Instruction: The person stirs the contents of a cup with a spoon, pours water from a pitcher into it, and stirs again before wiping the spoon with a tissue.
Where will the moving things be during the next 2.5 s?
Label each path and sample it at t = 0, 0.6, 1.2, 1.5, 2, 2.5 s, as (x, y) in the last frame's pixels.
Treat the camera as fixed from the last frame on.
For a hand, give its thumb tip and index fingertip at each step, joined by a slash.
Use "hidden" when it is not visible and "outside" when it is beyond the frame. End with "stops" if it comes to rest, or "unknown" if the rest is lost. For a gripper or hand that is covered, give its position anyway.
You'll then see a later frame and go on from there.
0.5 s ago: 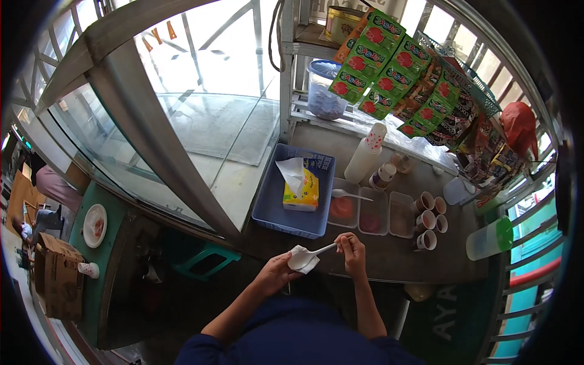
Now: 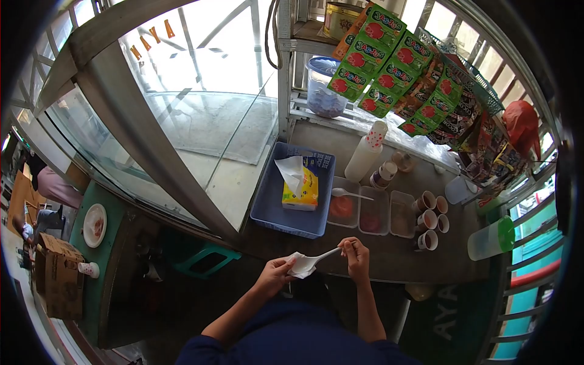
white plastic spoon: (321, 256) (320, 253) (307, 268) (312, 262) stops
white tissue: (300, 266) (285, 264) (294, 273) (294, 269) (301, 269) (301, 270)
left hand: (291, 257)/(300, 257) (279, 256)/(285, 258) (282, 263)/(296, 264) (279, 260)/(294, 260) (287, 262)/(301, 263) (285, 262)/(300, 261)
right hand: (346, 241)/(339, 245) (355, 246)/(346, 250) (340, 258)/(334, 262) (342, 259)/(337, 263) (341, 257)/(343, 259) (335, 256)/(347, 257)

